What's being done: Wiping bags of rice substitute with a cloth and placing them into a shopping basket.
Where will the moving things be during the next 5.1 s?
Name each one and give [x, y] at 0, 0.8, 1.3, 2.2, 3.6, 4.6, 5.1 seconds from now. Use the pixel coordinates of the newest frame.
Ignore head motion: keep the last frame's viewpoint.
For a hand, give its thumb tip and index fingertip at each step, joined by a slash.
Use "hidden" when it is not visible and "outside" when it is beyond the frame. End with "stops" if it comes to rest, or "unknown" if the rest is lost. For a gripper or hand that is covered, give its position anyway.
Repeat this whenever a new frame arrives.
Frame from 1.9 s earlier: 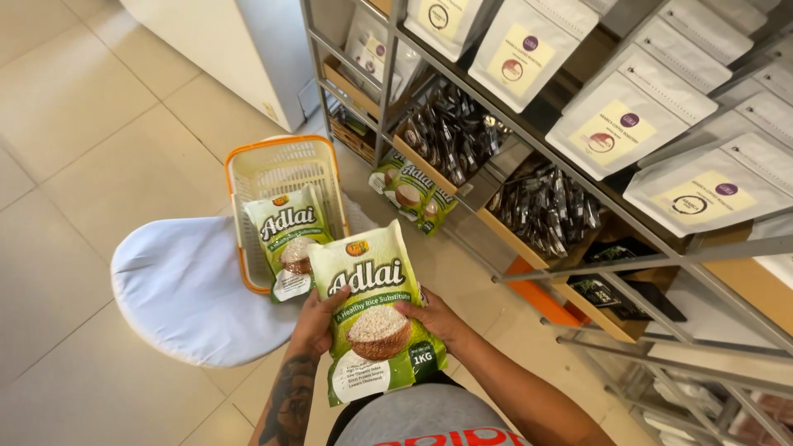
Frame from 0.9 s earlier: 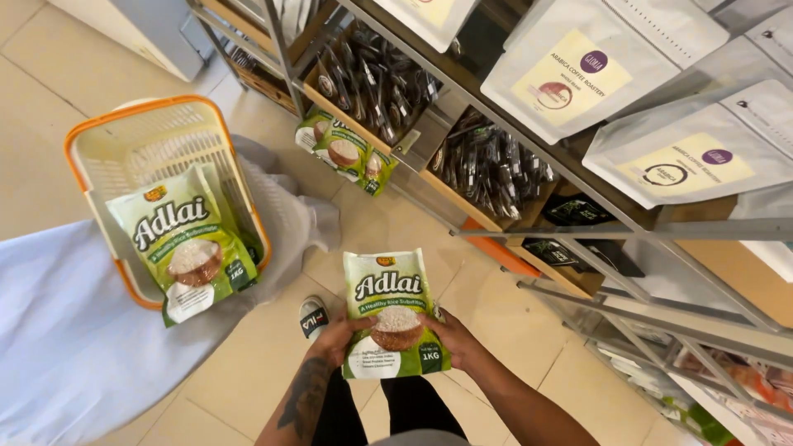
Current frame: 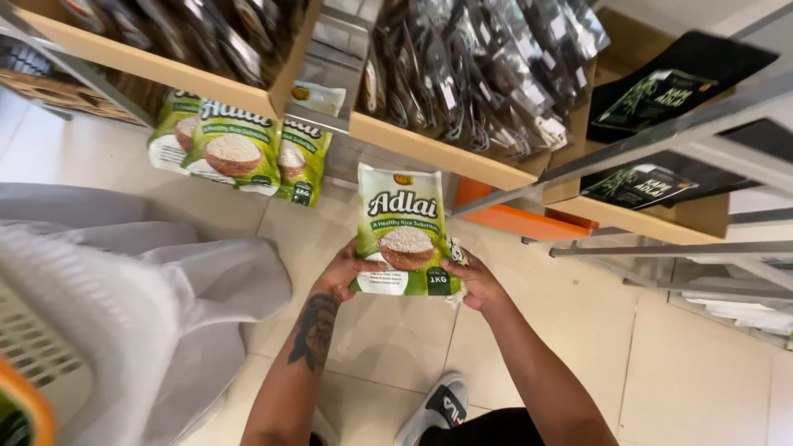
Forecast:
green and white Adlai bag: [404, 233] [423, 190] [416, 184] [400, 182] stops
green and white Adlai bag: [234, 145] [234, 145] [234, 145] [243, 126] [349, 197] [347, 212] [337, 204]
white and yellow patterned cloth: [457, 256] [444, 233] [411, 243] [323, 188] [347, 215] [322, 174] [343, 231]
left hand: [383, 269]/[382, 238] [404, 204]/[402, 174] [394, 200]/[381, 184] [273, 165]/[269, 172] [340, 209]/[340, 195] [342, 228]/[338, 204] [301, 205]/[320, 199]
right hand: [443, 260]/[441, 246] [445, 225]/[449, 217] [407, 242]/[419, 227] [319, 187]/[321, 170] [350, 231]/[343, 210] [320, 190]/[317, 170] [335, 267]/[327, 244]

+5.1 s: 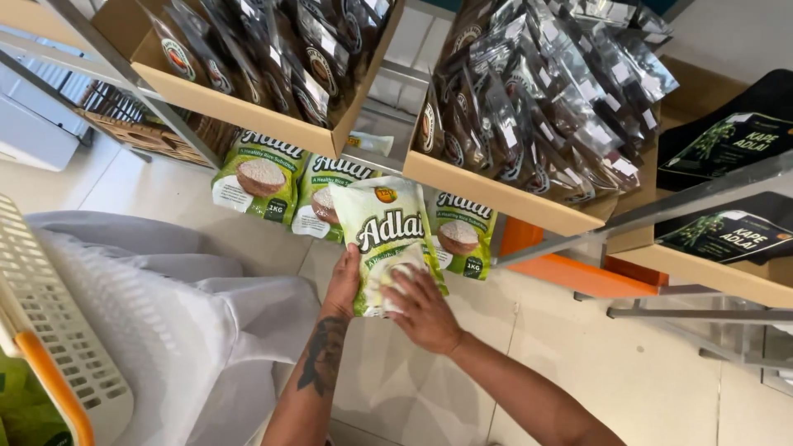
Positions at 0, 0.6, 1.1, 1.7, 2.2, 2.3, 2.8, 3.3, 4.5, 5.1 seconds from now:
green and white Adlai bag: [389, 244] [400, 253] [399, 249] [386, 237] [388, 238] [386, 234] [402, 247] [403, 249] [462, 196] [456, 195]
white and yellow patterned cloth: [399, 273] [431, 204] [446, 241] [454, 247] [433, 246] [414, 252] [377, 237] [432, 248] [483, 219] [444, 229]
left hand: [351, 244]/[370, 240] [381, 271]/[377, 254] [359, 265]/[372, 253] [354, 254]/[355, 243] [355, 256]/[356, 243] [352, 254]/[358, 243] [380, 272]/[377, 259] [375, 274]/[374, 262] [413, 236]/[404, 219] [374, 227]/[353, 237]
right hand: [389, 314]/[382, 287] [426, 195]/[436, 180] [442, 230]/[419, 234] [453, 256]/[462, 236] [436, 262]/[441, 238] [408, 282]/[410, 247] [392, 253]/[378, 231] [436, 260]/[441, 242] [474, 227]/[486, 211] [453, 249]/[447, 218]

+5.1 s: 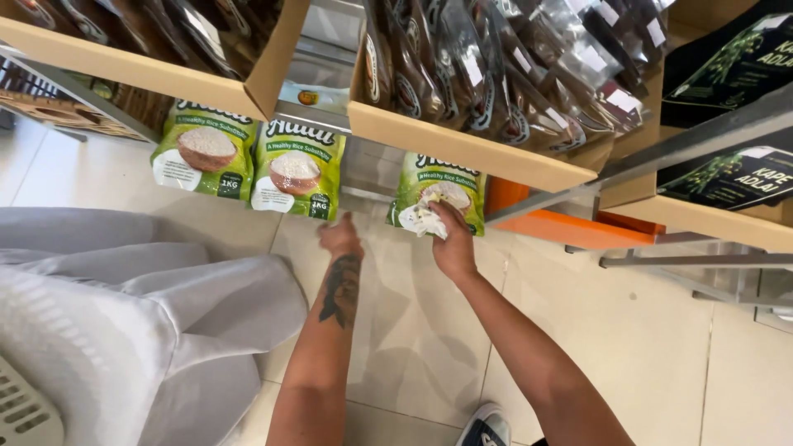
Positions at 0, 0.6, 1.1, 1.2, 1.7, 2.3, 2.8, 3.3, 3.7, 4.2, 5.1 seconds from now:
green and white Adlai bag: [297, 162] [286, 159] [339, 215] [351, 218] [373, 251] [376, 263] [386, 272] [384, 262] [371, 268] [379, 218] [358, 164]
white and yellow patterned cloth: [428, 214] [381, 236] [390, 220] [404, 213] [441, 222] [372, 240] [346, 220] [436, 198] [429, 282] [429, 221] [384, 204]
left hand: [351, 209]/[329, 219] [310, 203]/[305, 197] [359, 277]/[356, 253] [354, 284]/[356, 262] [336, 244]/[354, 239] [352, 266]/[356, 248] [366, 283]/[365, 256] [356, 269]/[366, 251] [340, 260]/[352, 252] [323, 246]/[330, 238] [349, 187]/[334, 180]
right hand: [439, 235]/[431, 202] [378, 230]/[381, 214] [366, 216]/[365, 203] [380, 227]/[381, 207] [426, 243]/[432, 223] [376, 258]/[357, 243] [339, 286]/[315, 246] [439, 188]/[416, 189] [430, 261]/[405, 264] [399, 231]/[400, 213] [389, 217]/[383, 181]

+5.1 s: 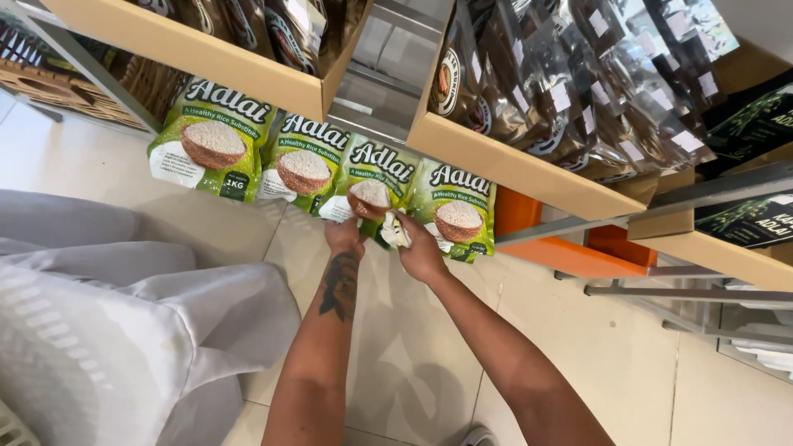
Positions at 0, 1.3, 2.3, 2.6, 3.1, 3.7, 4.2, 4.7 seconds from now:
green and white Adlai bag: [306, 161] [292, 160] [247, 253] [262, 322] [371, 342] [405, 352] [406, 351] [405, 332]
white and yellow patterned cloth: [395, 230] [377, 241] [357, 256] [350, 253] [442, 269] [424, 240] [411, 234] [454, 298]
left hand: [354, 207]/[338, 199] [320, 205]/[317, 206] [323, 253]/[324, 247] [347, 315]/[343, 291] [362, 299]/[353, 269] [387, 307]/[369, 268] [394, 310]/[380, 274] [369, 298]/[373, 278]
right hand: [400, 245]/[397, 207] [376, 246]/[379, 221] [356, 226]/[339, 228] [332, 270]/[331, 250] [433, 283]/[435, 255] [423, 274]/[411, 250] [391, 281]/[386, 252] [477, 293]/[432, 293]

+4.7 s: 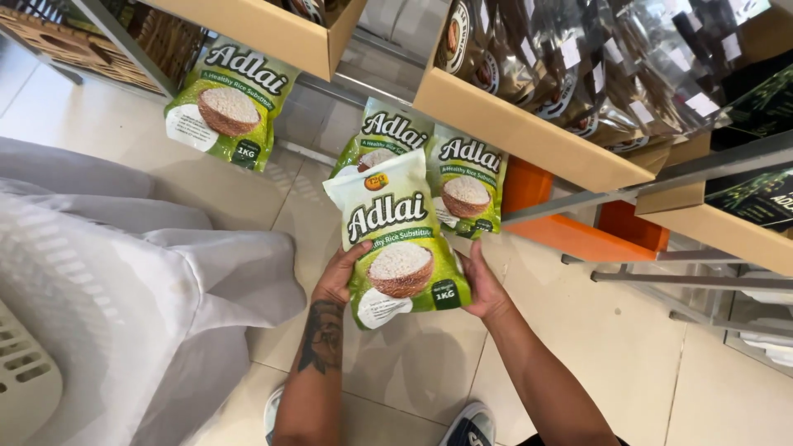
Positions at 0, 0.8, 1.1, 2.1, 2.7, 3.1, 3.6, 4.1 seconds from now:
green and white Adlai bag: [395, 240] [384, 179] [375, 162] [362, 143] [382, 131] stops
green and white Adlai bag: [232, 100] [232, 100] [232, 100] [232, 100] [232, 100] [251, 98] [249, 115] [288, 185]
white and yellow patterned cloth: [451, 248] [435, 211] [430, 199] [432, 189] [376, 188] [372, 194] [357, 188] [357, 192]
left hand: [369, 245]/[374, 230] [352, 199]/[352, 189] [350, 174]/[349, 165] [349, 176]/[336, 172] [278, 176]/[263, 176] [286, 159]/[279, 156] [296, 164]/[289, 145] [342, 241]/[335, 219]
right hand: [473, 241]/[431, 245] [410, 201]/[423, 183] [425, 192]/[442, 186] [436, 214]/[438, 179] [379, 199]/[382, 169] [377, 197]/[378, 173] [369, 187]/[364, 174] [338, 197]/[336, 186]

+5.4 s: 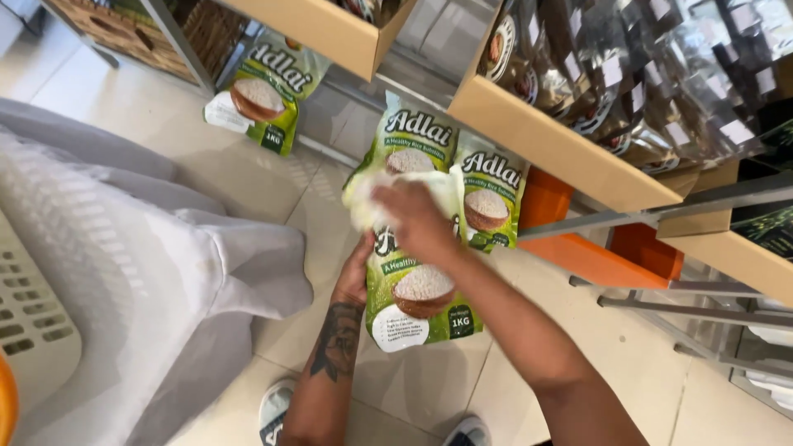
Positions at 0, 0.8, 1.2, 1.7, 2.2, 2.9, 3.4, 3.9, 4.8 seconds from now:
green and white Adlai bag: [413, 144] [413, 144] [413, 144] [413, 144] [413, 144] [413, 144] [413, 144] [413, 144] [421, 172]
green and white Adlai bag: [419, 260] [399, 227] [360, 186] [331, 131] [330, 124] [337, 143] stops
white and yellow patterned cloth: [369, 201] [467, 194] [439, 159] [428, 204] [435, 206] [406, 203] [404, 243] [462, 286] [467, 231]
left hand: [369, 234]/[385, 223] [296, 224]/[358, 206] [351, 217]/[338, 195] [329, 161]/[310, 151] [328, 150]/[309, 142] [304, 173]/[300, 180] [355, 232]/[349, 232] [421, 232]/[421, 230] [413, 223]/[408, 228]
right hand: [406, 222]/[374, 194] [442, 218]/[442, 209] [408, 172]/[424, 152] [415, 217]/[424, 199] [423, 222]/[434, 202] [421, 200]/[418, 193] [411, 267]/[391, 251] [466, 280]/[465, 263] [479, 229]/[487, 217]

